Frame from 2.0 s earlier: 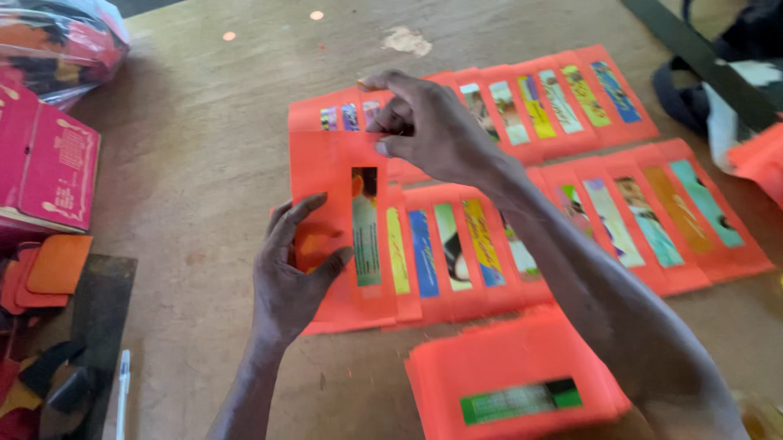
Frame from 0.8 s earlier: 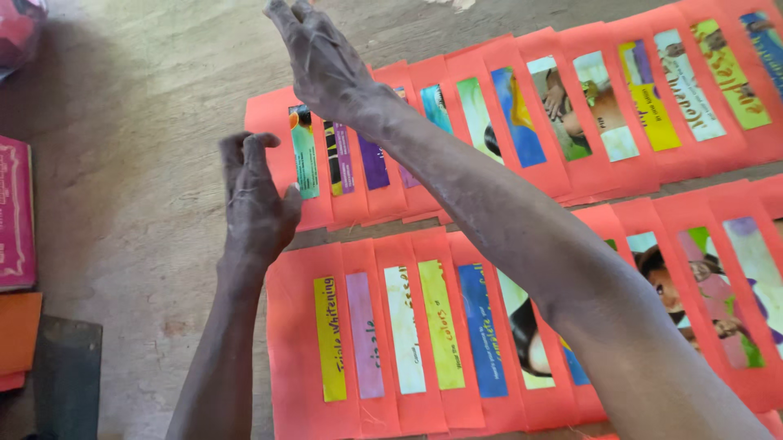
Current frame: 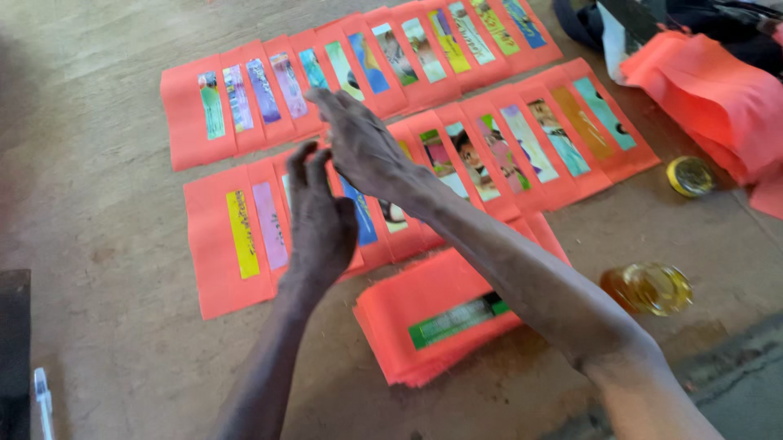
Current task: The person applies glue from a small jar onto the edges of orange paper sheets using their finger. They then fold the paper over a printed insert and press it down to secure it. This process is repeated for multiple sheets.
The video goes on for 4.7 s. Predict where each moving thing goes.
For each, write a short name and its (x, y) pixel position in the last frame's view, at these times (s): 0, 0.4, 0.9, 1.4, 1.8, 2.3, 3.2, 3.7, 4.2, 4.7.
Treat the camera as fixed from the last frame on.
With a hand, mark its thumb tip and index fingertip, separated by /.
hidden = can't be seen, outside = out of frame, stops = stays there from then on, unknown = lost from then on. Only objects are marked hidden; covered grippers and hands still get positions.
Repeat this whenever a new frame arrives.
orange sheet with green and black printed strip: (447, 306) (447, 306) (447, 306) (447, 306) (454, 312) (461, 300) (494, 337) (554, 392) (562, 394) (557, 370)
left hand: (332, 208)/(329, 149) (457, 293)/(457, 247) (460, 299)/(458, 263) (471, 309)/(471, 269) (475, 283)/(466, 273) (471, 262)/(471, 253) (522, 324)/(496, 270) (600, 390)/(621, 354) (600, 395)/(634, 350) (582, 379)/(607, 324)
right hand: (333, 134)/(312, 89) (500, 264)/(502, 218) (522, 274)/(545, 235) (527, 282)/(550, 235) (541, 288)/(559, 248) (547, 336)/(600, 289) (580, 345)/(621, 287) (647, 315)/(729, 240) (690, 357)/(684, 294) (707, 359)/(709, 305)

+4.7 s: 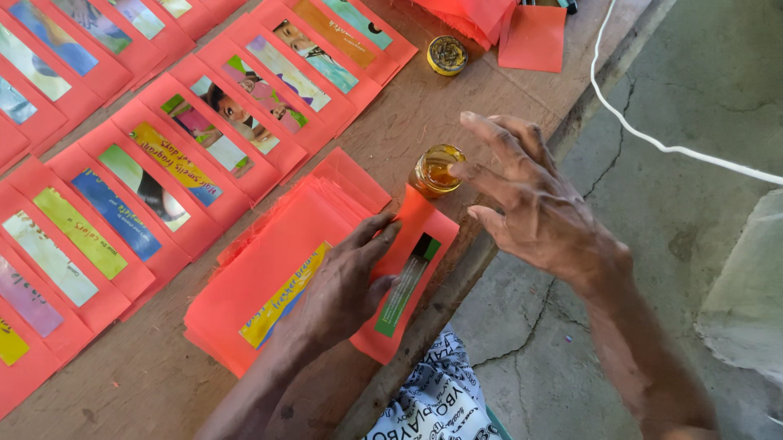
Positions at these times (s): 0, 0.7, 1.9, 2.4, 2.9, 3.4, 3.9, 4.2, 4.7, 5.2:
left hand: (392, 284)/(395, 225) (383, 288)/(398, 233) (373, 270)/(393, 230) (367, 272)/(393, 240) (362, 262)/(388, 234) (359, 264)/(390, 232) (362, 272)/(388, 231) (376, 278)/(392, 235) stops
right hand: (470, 218)/(452, 173) (456, 325)/(441, 247) (436, 369)/(408, 297) (459, 332)/(425, 241) (442, 365)/(381, 300) (438, 373)/(386, 324) (430, 378)/(395, 305) (467, 323)/(439, 246) (471, 323)/(417, 296) (453, 352)/(391, 319)

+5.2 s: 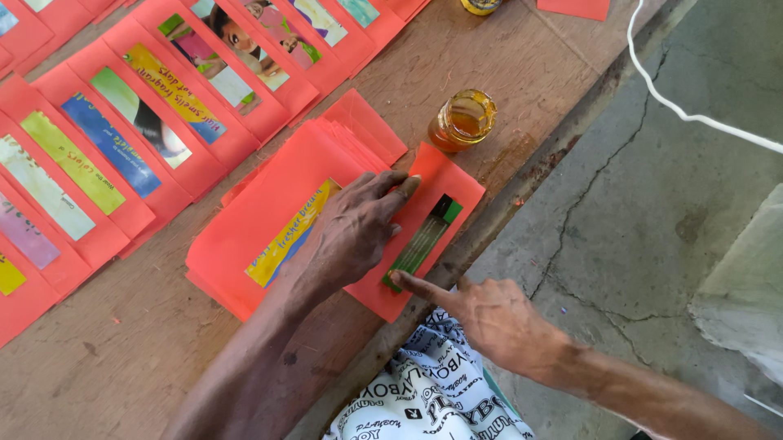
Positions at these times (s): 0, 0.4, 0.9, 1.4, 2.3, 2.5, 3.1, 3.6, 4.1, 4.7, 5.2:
orange sheet with green and black printed strip: (412, 236) (416, 227) outside outside outside outside outside outside outside outside outside
left hand: (393, 233)/(412, 181) (392, 232)/(415, 207) (354, 50)/outside outside outside outside outside outside outside outside outside
right hand: (462, 310)/(401, 273) (427, 314)/(404, 255) outside outside outside outside outside outside outside outside outside

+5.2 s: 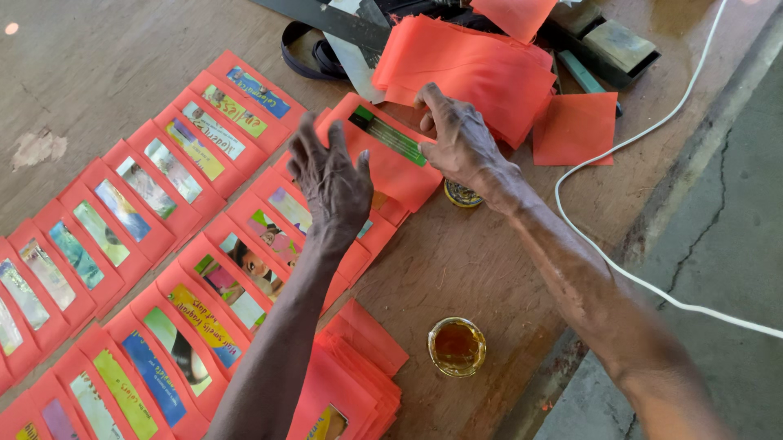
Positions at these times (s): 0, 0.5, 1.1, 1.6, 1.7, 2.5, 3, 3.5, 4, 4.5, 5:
stack of plain orange sheets: (466, 73) (466, 73) (466, 73) (466, 70) (468, 62) (482, 88) stops
yellow jar lid: (462, 192) (462, 192) (462, 192) (462, 192) (462, 192) (462, 192) (468, 163) (471, 185) (477, 219) (493, 201) (493, 201)
left hand: (366, 157)/(336, 124) (362, 151)/(343, 118) (409, 82)/(392, 35) (355, 57)/(325, 38) (355, 52)/(323, 32) (374, 109)/(371, 88) (415, 226)/(420, 176) (418, 220)/(413, 178) (398, 318)/(400, 278) (303, 411)/(279, 390) (299, 411)/(286, 403)
right hand: (424, 148)/(424, 106) (416, 116)/(426, 78) (430, 117)/(441, 66) (422, 95)/(398, 40) (404, 104)/(403, 41) (411, 114)/(400, 43) (453, 189)/(472, 113) (460, 167)/(455, 111) (438, 270)/(436, 207) outside/(408, 412) outside/(384, 412)

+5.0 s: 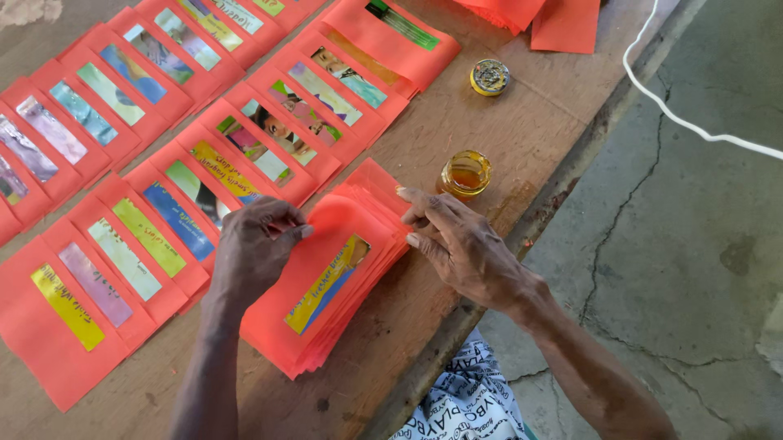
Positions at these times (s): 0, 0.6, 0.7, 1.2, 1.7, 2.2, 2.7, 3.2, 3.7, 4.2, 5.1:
orange sheet with yellow and blue printed strip: (318, 275) (310, 264) (315, 261) (328, 277) (329, 274) (322, 345) (394, 318) (442, 279) (441, 274) (445, 278) (428, 272)
left hand: (311, 228)/(299, 224) (284, 201)/(280, 193) (293, 204)/(287, 196) (314, 240)/(313, 227) (327, 256)/(335, 246) (243, 303)/(238, 271) (384, 287)/(403, 253) (437, 278)/(450, 232) (427, 277)/(447, 226) (425, 281)/(447, 227) (409, 274)/(436, 222)
right hand: (410, 240)/(400, 190) (389, 233)/(382, 177) (387, 238)/(388, 174) (385, 227)/(373, 163) (392, 214)/(369, 167) (387, 233)/(364, 184) (444, 212)/(461, 131) (468, 195)/(490, 91) (480, 193)/(467, 157) (492, 197)/(476, 152) (480, 315)/(485, 238)

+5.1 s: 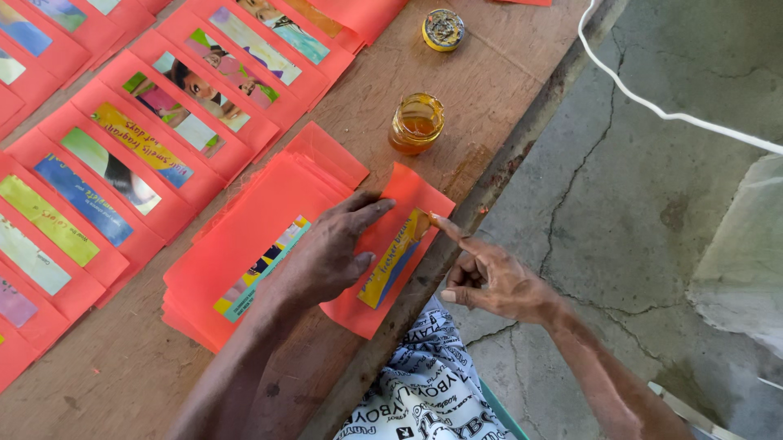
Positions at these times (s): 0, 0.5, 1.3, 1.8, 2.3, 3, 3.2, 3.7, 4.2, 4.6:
orange sheet with yellow and blue printed strip: (385, 252) (386, 252) (385, 255) (387, 255) (387, 252) (385, 256) (382, 256) (375, 177) outside outside
left hand: (364, 257)/(391, 201) (362, 258)/(388, 203) (362, 259)/(388, 205) (364, 260)/(388, 206) (363, 261)/(387, 205) (366, 263)/(386, 205) (364, 263)/(384, 206) (338, 234)/(366, 170) (268, 64)/outside outside
right hand: (439, 296)/(443, 216) (435, 324)/(408, 247) (435, 301)/(426, 229) (448, 293)/(422, 206) (434, 339)/(374, 286) (448, 296)/(400, 256) (467, 273)/(425, 215) (459, 153)/(492, 36) outside outside

